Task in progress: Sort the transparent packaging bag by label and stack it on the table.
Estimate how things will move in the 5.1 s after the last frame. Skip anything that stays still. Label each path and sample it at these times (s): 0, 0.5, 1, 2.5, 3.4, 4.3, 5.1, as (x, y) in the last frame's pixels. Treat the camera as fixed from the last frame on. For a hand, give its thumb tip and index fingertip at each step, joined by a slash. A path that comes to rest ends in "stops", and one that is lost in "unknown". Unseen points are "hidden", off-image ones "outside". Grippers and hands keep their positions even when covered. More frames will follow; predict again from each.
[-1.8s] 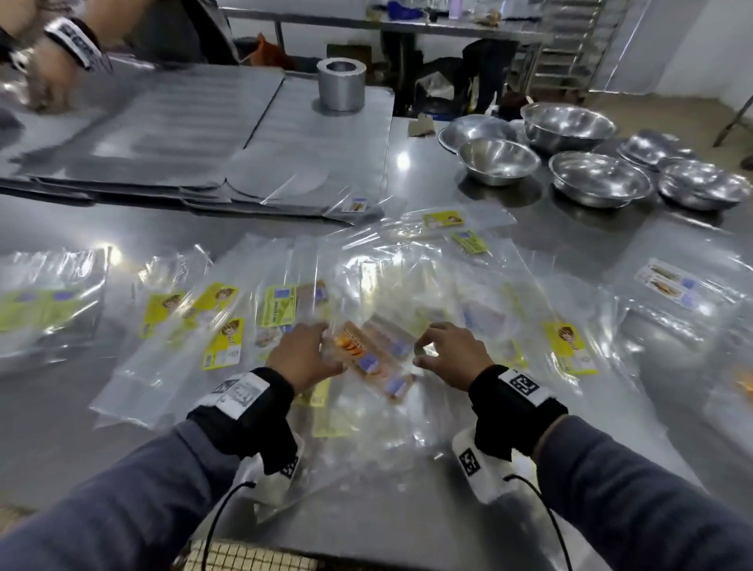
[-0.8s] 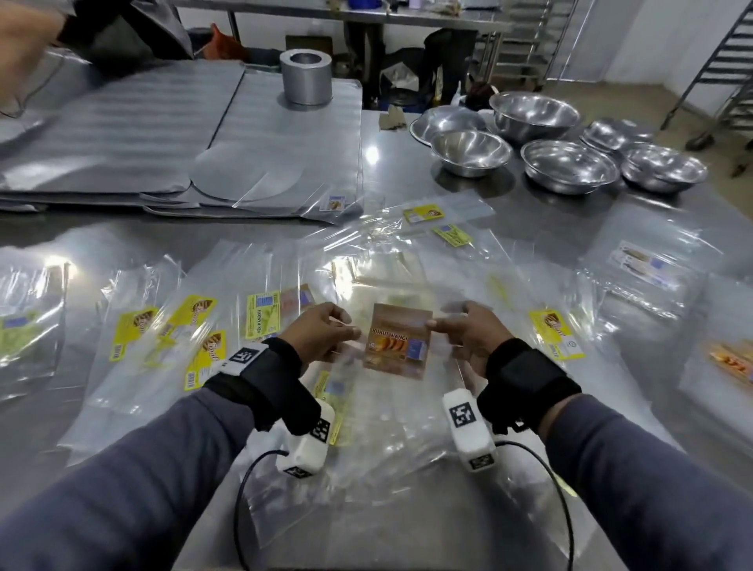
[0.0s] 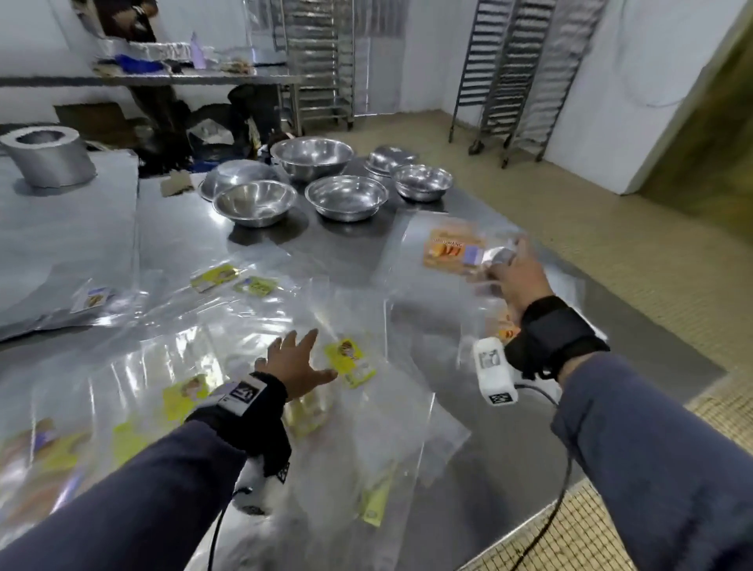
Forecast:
clear bags with orange labels: (454, 250) (508, 324) (505, 322) hidden hidden hidden hidden
clear bags with yellow labels: hidden hidden hidden (185, 391) (5, 422) outside outside
left hand: (333, 368)/(309, 324) (345, 385)/(319, 336) (317, 386)/(290, 343) outside/(22, 553) outside outside outside
right hand: (482, 274)/(489, 245) (538, 340)/(557, 332) (447, 338)/(461, 315) (204, 435)/(239, 379) (46, 461)/(60, 425) outside outside

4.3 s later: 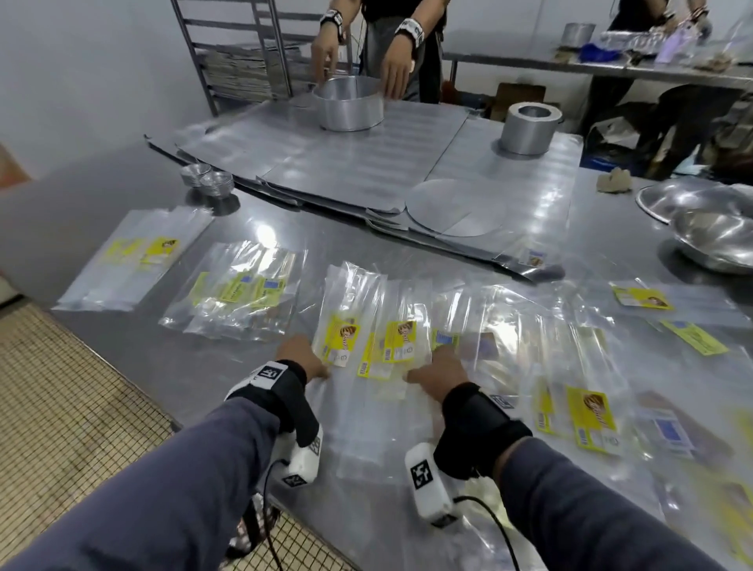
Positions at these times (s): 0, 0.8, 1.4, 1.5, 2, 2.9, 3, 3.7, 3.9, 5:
clear bags with yellow labels: (400, 341) (398, 290) (224, 212) (198, 207) (170, 241) (161, 240) stops
clear bag with yellow label: (340, 339) (283, 306) (130, 232) (111, 224) (119, 256) (111, 255) stops
clear bag with green label: (445, 343) (445, 343) (445, 343) (445, 343) (445, 343) (445, 343) (435, 340) (380, 324) (379, 325) (284, 283)
left hand: (327, 371)/(310, 349) (290, 337)/(274, 314) (133, 255)/(127, 240) (118, 249)/(113, 234) (109, 256)/(106, 268) (189, 271)/(192, 256) (231, 281)/(234, 263) (330, 322)/(319, 316) (336, 325)/(330, 315) (209, 278)/(215, 266)
right hand: (402, 376)/(427, 359) (410, 335)/(416, 307) (234, 246)/(235, 222) (213, 241)/(215, 218) (164, 260)/(190, 254) (241, 284)/(264, 260) (278, 301)/(301, 274) (374, 327)/(408, 307) (367, 328)/(402, 310) (277, 291)/(301, 275)

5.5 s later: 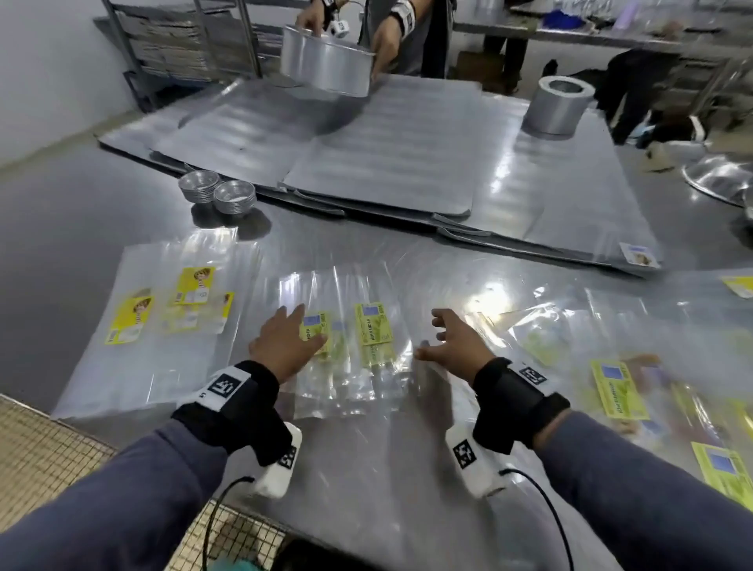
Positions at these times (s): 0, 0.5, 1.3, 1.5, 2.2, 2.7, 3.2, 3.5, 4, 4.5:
clear bag with green label: hidden (523, 404) (517, 393) (501, 384) (501, 374) (411, 327) (381, 338) (391, 338) stops
clear bag with green label: (618, 389) (618, 389) (618, 389) (618, 389) (618, 389) (618, 389) (618, 389) (618, 389) (618, 389) (613, 409)
clear bag with green label: (722, 471) (722, 471) (722, 471) (722, 471) (722, 471) (722, 471) (722, 471) (722, 471) (725, 483) (728, 496)
left hand: (322, 334)/(298, 302) (497, 401)/(477, 367) (501, 392)/(477, 364) (484, 389)/(463, 365) (472, 380)/(478, 368) (350, 308)/(337, 284) (319, 334)/(306, 319) (347, 332)/(333, 306) (538, 391)/(520, 367) (597, 425)/(546, 377)
right hand: (411, 352)/(431, 310) (568, 424)/(563, 384) (511, 392)/(530, 381) (500, 393)/(512, 353) (505, 382)/(517, 355) (441, 332)/(436, 320) (402, 341)/(401, 319) (412, 352)/(420, 326) (599, 419)/(604, 380) (680, 484)/(689, 427)

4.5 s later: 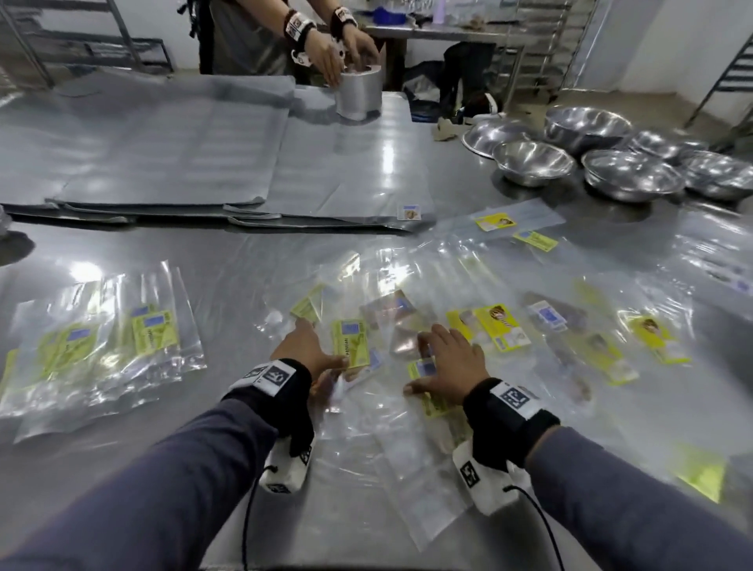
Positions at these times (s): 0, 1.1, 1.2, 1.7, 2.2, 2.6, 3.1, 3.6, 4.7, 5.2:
clear bag with green label: (349, 343) (333, 333) (342, 315) (409, 304) (441, 273) (440, 283) (441, 281) (437, 271) (16, 334) (40, 342)
clear bag with green label: (428, 386) (450, 353) (456, 343) (447, 316) (456, 279) (456, 288) (454, 287) (450, 279) (92, 332) (94, 336)
clear bag with green label: (537, 240) (537, 240) (537, 240) (537, 240) (537, 240) (530, 241) (543, 235) (559, 261) (157, 322) (154, 326)
left hand: (347, 360)/(311, 331) (323, 349)/(326, 341) (333, 330)/(337, 322) (422, 327)/(412, 308) (449, 297)/(430, 279) (445, 307)/(427, 291) (442, 308)/(428, 293) (436, 298)/(423, 281) (54, 352)/(24, 328) (91, 350)/(49, 325)
right hand: (403, 389)/(419, 341) (470, 338)/(458, 326) (473, 333)/(466, 320) (462, 314)/(470, 302) (538, 262)/(553, 251) (538, 248)/(567, 226) (563, 220)/(567, 216) (572, 276)/(580, 267) (177, 332)/(183, 322) (185, 337)/(208, 301)

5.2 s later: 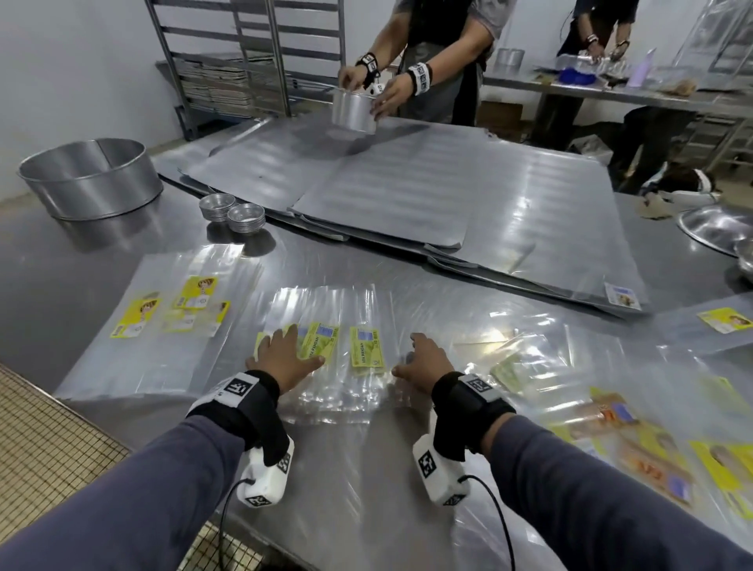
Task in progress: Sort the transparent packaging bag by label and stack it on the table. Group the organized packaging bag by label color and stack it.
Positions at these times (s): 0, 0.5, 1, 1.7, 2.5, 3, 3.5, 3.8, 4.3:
clear bag with yellow label: (725, 319) (725, 319) (725, 319) (725, 319) (721, 340) (716, 340) (715, 322) (742, 272) outside
clear bag with white label: (622, 295) (622, 295) (622, 295) (622, 295) (622, 295) (641, 293) (634, 297) (661, 308) (686, 372)
left hand: (323, 357)/(293, 323) (486, 363)/(462, 327) (693, 388)/(654, 347) (686, 402)/(650, 358) (657, 329)/(654, 314) (642, 311)/(637, 303) (631, 299)/(631, 294) (661, 313)/(673, 308) (702, 381)/(673, 360)
right hand: (394, 369)/(413, 337) (546, 379)/(557, 339) (750, 395)/outside (724, 349)/(740, 353) (744, 346)/(746, 352) (729, 350)/outside (727, 338)/(739, 334) outside outside

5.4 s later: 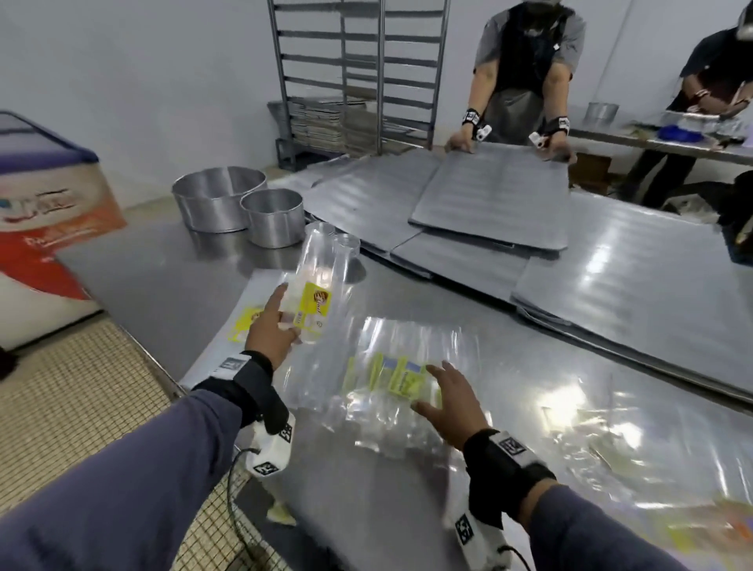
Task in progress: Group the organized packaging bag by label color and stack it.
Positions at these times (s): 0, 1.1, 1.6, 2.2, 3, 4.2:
clear bag with yellow label: (312, 308) (297, 328) hidden hidden hidden hidden
left hand: (291, 333)/(287, 288) (463, 385)/(452, 357) (672, 475)/(650, 456) (730, 450)/(710, 457) outside outside
right hand: (409, 400)/(427, 362) (518, 444)/(535, 400) (712, 492)/(734, 447) (738, 474)/(718, 453) outside outside

